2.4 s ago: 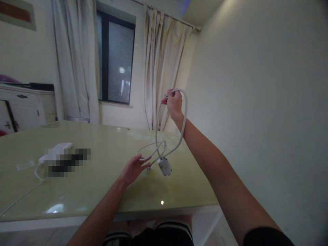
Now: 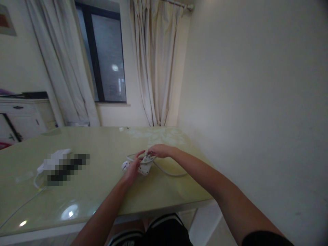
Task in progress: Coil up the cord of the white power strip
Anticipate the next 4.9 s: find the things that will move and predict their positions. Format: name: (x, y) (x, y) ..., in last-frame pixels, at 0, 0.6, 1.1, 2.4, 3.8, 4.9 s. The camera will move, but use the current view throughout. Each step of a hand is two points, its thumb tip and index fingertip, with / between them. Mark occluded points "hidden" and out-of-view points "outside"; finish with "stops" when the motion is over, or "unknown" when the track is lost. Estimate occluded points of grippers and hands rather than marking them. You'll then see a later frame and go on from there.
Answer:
white power strip with cord: (146, 164) (143, 152) (154, 116) (147, 143) (158, 141) (155, 143)
left hand: (143, 160)/(145, 152) (139, 156)/(140, 150) (141, 159)/(138, 151) (137, 158)/(131, 148) (143, 159)/(140, 160) (146, 162)/(150, 157)
right hand: (150, 156)/(148, 156) (151, 144)/(151, 144) (162, 121)/(163, 123) (147, 157)/(151, 157) (159, 153)/(163, 153) (153, 156)/(155, 155)

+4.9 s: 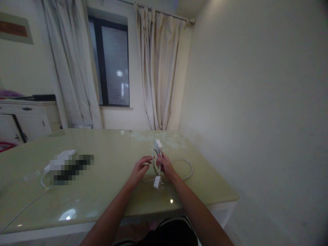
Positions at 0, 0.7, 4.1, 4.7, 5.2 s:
white power strip with cord: (158, 146) (158, 146) (142, 139) (154, 148) (132, 161)
left hand: (149, 164)/(153, 159) (157, 171)/(160, 152) (148, 158)/(149, 160) (148, 155)/(152, 167) (155, 164)/(150, 149)
right hand: (157, 158)/(158, 158) (154, 160)/(154, 154) (153, 154)/(150, 162) (150, 162)/(147, 165) (155, 155)/(154, 154)

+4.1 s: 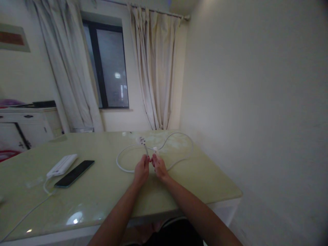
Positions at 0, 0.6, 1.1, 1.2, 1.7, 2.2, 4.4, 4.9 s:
white power strip with cord: (142, 141) (154, 149) (133, 164) (134, 167) (145, 181) (140, 175) (71, 145) (105, 144)
left hand: (148, 159)/(150, 161) (149, 157)/(153, 168) (156, 165)/(150, 150) (156, 168)/(151, 151) (155, 165)/(157, 159) unknown
right hand: (153, 156)/(151, 164) (151, 163)/(148, 166) (156, 156)/(155, 155) (156, 156)/(154, 158) (157, 158)/(155, 165) (155, 159)/(155, 157) (205, 140)/(207, 143) (206, 97)/(203, 95)

